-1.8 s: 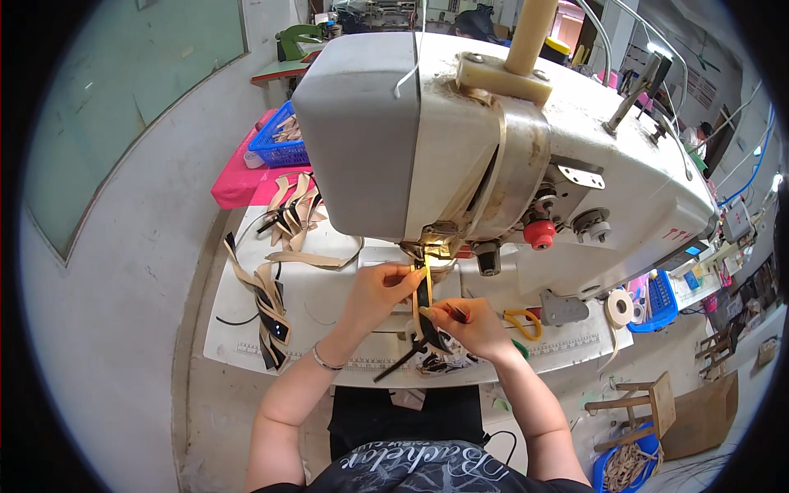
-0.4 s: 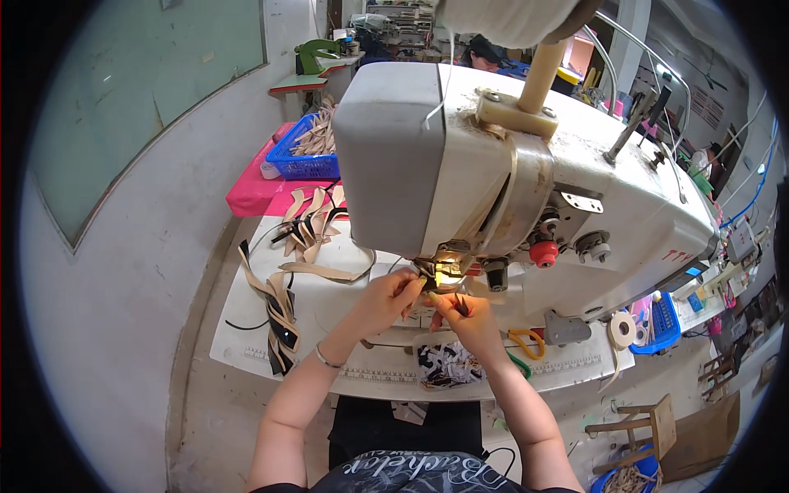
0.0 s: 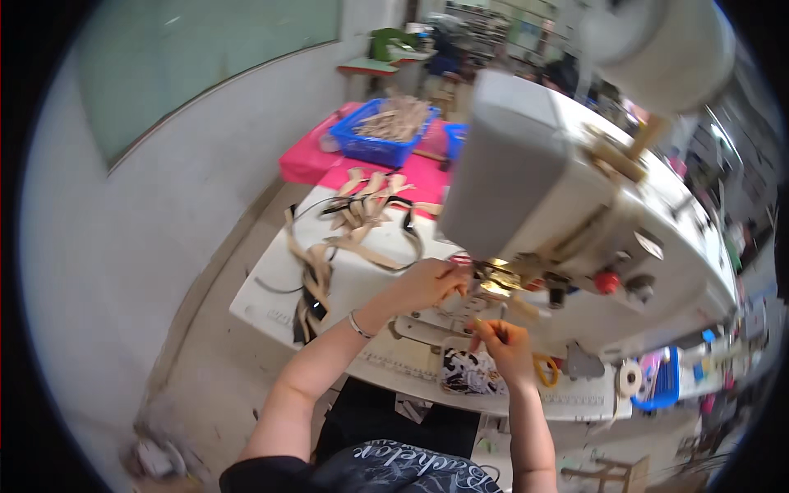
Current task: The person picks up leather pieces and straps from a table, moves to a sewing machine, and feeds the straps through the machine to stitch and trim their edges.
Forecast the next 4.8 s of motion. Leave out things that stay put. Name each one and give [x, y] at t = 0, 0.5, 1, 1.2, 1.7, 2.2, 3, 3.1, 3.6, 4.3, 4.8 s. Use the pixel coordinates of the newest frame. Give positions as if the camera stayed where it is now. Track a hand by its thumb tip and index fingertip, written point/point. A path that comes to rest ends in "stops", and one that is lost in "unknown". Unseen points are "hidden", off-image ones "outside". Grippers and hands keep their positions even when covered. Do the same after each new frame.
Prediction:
curved black and beige leather piece: [303, 256] [303, 256] [307, 248] [309, 225] [407, 271] [483, 322] [470, 304] [470, 303] [468, 302] [461, 301] [461, 301]
red thread snips: [498, 333] [391, 308] [322, 251] [331, 253] [423, 329] [511, 332] [498, 319] [498, 319] [496, 320] hidden hidden
right hand: [478, 325]/[469, 333] [369, 310]/[368, 311] [318, 258]/[325, 254] [329, 255]/[332, 249] [415, 306]/[406, 302] [491, 329]/[486, 315] [480, 306]/[473, 321] [479, 305]/[473, 321] [481, 310]/[469, 320] [524, 270]/[514, 276] [527, 271]/[520, 280]

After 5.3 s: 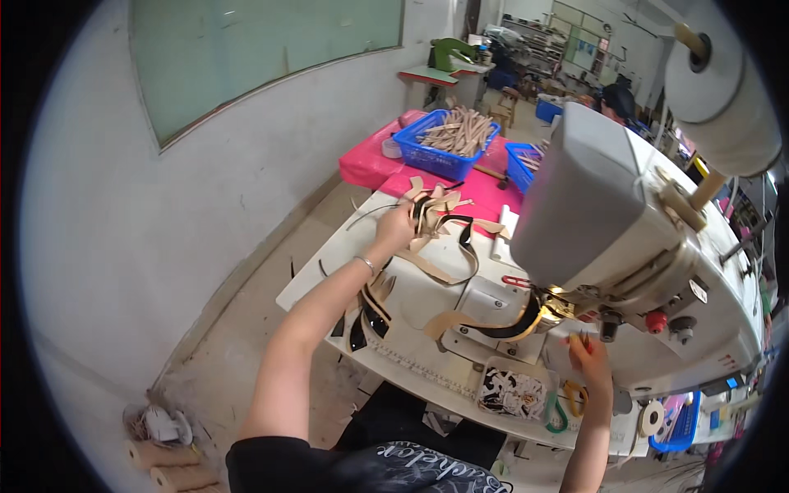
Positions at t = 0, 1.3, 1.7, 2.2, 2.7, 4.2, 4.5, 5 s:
red thread snips: [583, 343] [393, 298] [403, 360] [503, 456] [558, 402] [551, 402] [556, 390] [555, 356]
small leather loop: hidden hidden hidden hidden hidden [528, 379] [530, 366] [522, 333]
left hand: [417, 218]/[412, 206] [362, 292]/[353, 269] [357, 289]/[353, 268] [506, 385]/[515, 379] [517, 378]/[520, 373] [520, 378]/[528, 370] [515, 358]/[526, 342] [505, 335]/[508, 324]
right hand: [572, 339]/[565, 350] [386, 304]/[397, 300] [399, 363]/[407, 358] [481, 452]/[477, 450] [542, 393]/[541, 383] [531, 387]/[531, 380] [533, 374]/[530, 370] [532, 338]/[524, 336]

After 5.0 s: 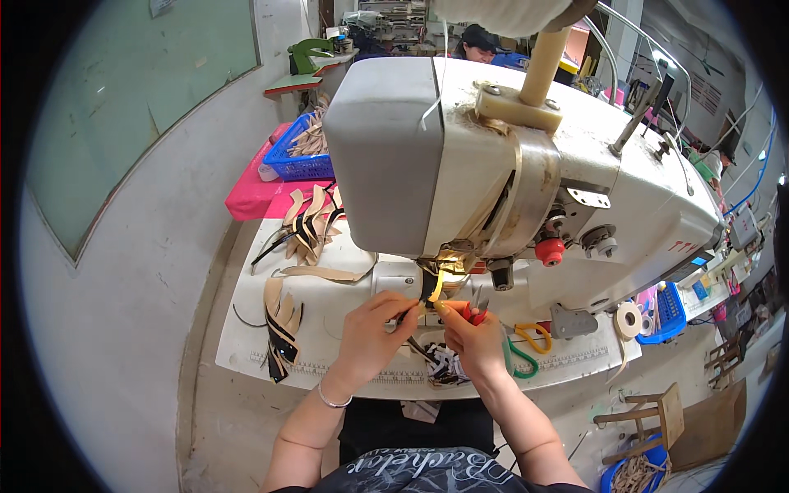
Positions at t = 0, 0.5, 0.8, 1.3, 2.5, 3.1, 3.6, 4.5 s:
red thread snips: [477, 314] [470, 316] [470, 317] [487, 312] [506, 281] [508, 275] [497, 346] [420, 350]
thin black strap: [249, 324] [249, 324] [249, 324] [249, 324] [249, 324] [249, 324] [254, 330] [380, 378]
left hand: [413, 315]/[412, 304] [412, 308]/[421, 308] [415, 308]/[420, 307] [420, 300]/[420, 308] [427, 310]/[436, 316] [417, 319]/[419, 306] [256, 329]/[250, 327] [376, 412]/[384, 408]
right hand: [443, 307]/[436, 308] [441, 307]/[435, 311] [442, 309]/[436, 314] [462, 304]/[460, 311] [485, 266]/[486, 271] [503, 275]/[495, 280] [471, 339]/[465, 349] [390, 346]/[381, 327]

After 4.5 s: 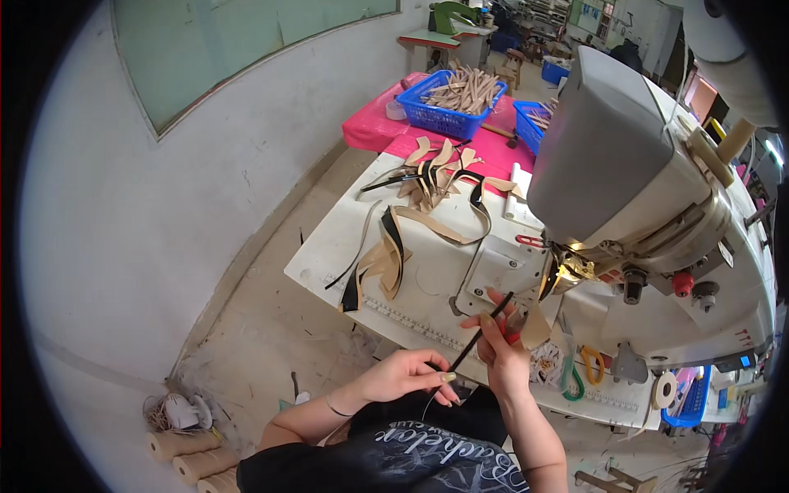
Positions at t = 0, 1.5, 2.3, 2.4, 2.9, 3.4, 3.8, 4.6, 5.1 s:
curved black and beige leather piece: [549, 281] [549, 281] [531, 301] [531, 307] [529, 301] [535, 298] [550, 293] [554, 280] [553, 284]
red thread snips: [512, 333] [496, 347] [567, 373] [560, 365] [580, 334] [575, 336] [571, 338] [573, 331] [571, 337]
thin black strap: [470, 345] [453, 370] [569, 365] [563, 357] [586, 354] [568, 348] [536, 356] [537, 343] [536, 341]
left hand: [440, 377]/[448, 376] [380, 170]/[383, 176] [510, 319]/[516, 297] [515, 321]/[525, 300] [518, 322]/[526, 298] [512, 311]/[524, 296] [529, 329]/[535, 298] [529, 324]/[532, 304] [530, 323]/[535, 301]
right hand: [488, 318]/[484, 297] [482, 347]/[471, 341] [553, 354]/[540, 344] [544, 344]/[531, 336] [570, 318]/[554, 316] [561, 318]/[547, 313] [550, 323]/[544, 322] [552, 322]/[546, 320] [552, 328]/[540, 333]

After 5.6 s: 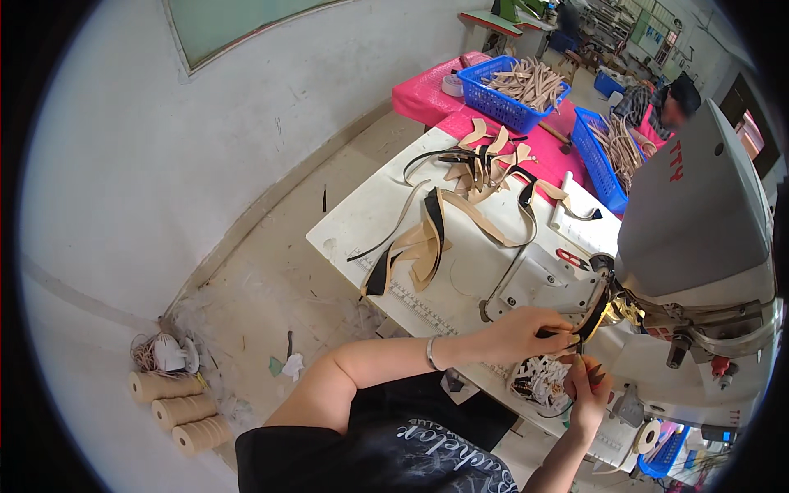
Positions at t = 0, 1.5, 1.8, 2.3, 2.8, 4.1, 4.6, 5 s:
curved black and beige leather piece: [593, 317] [574, 309] [574, 306] [574, 305] [579, 309] [554, 276] [568, 331] [576, 328]
red thread snips: [595, 377] [601, 368] [635, 344] [646, 348] hidden [648, 347] [611, 352] [598, 357]
thin black strap: [576, 380] [630, 350] [649, 352] [649, 352] hidden [595, 252] [574, 325] [577, 312]
left hand: [569, 342]/[572, 323] [572, 310]/[561, 314] [577, 301]/[564, 315] [577, 298]/[562, 306] [567, 311]/[551, 317] [569, 284]/[555, 285] [564, 329]/[570, 331] [577, 319]/[575, 321]
right hand: [580, 360]/[566, 363] [593, 353]/[580, 358] [627, 325]/[619, 333] [639, 327]/[632, 339] [625, 326]/[630, 326] [646, 326]/[638, 345] [604, 334]/[596, 342] [584, 347]/[573, 353]

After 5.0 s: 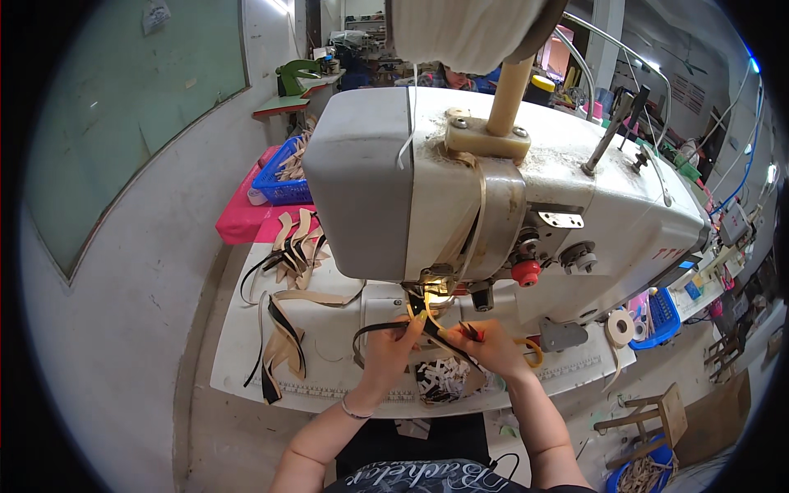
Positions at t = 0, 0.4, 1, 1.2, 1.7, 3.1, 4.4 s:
curved black and beige leather piece: [429, 327] [433, 324] [428, 330] [431, 321] [423, 312] hidden hidden
red thread snips: [471, 332] [464, 325] [458, 332] [464, 324] [450, 322] [459, 352] [344, 354]
thin black strap: [371, 328] [385, 286] hidden hidden hidden hidden hidden
stack of black and beige leather pieces: [282, 346] [282, 346] [282, 346] [282, 346] [282, 346] [282, 346] [312, 355]
left hand: [421, 321]/[427, 322] [422, 317]/[422, 319] [418, 320]/[418, 321] [420, 319]/[423, 321] [413, 312]/[413, 309] [258, 369]/[248, 367] [298, 373]/[292, 357]
right hand: [447, 335]/[447, 344] [441, 323]/[439, 328] [435, 331]/[434, 337] [440, 323]/[436, 325] [431, 318]/[427, 330] [435, 350]/[430, 356] [347, 350]/[328, 346]

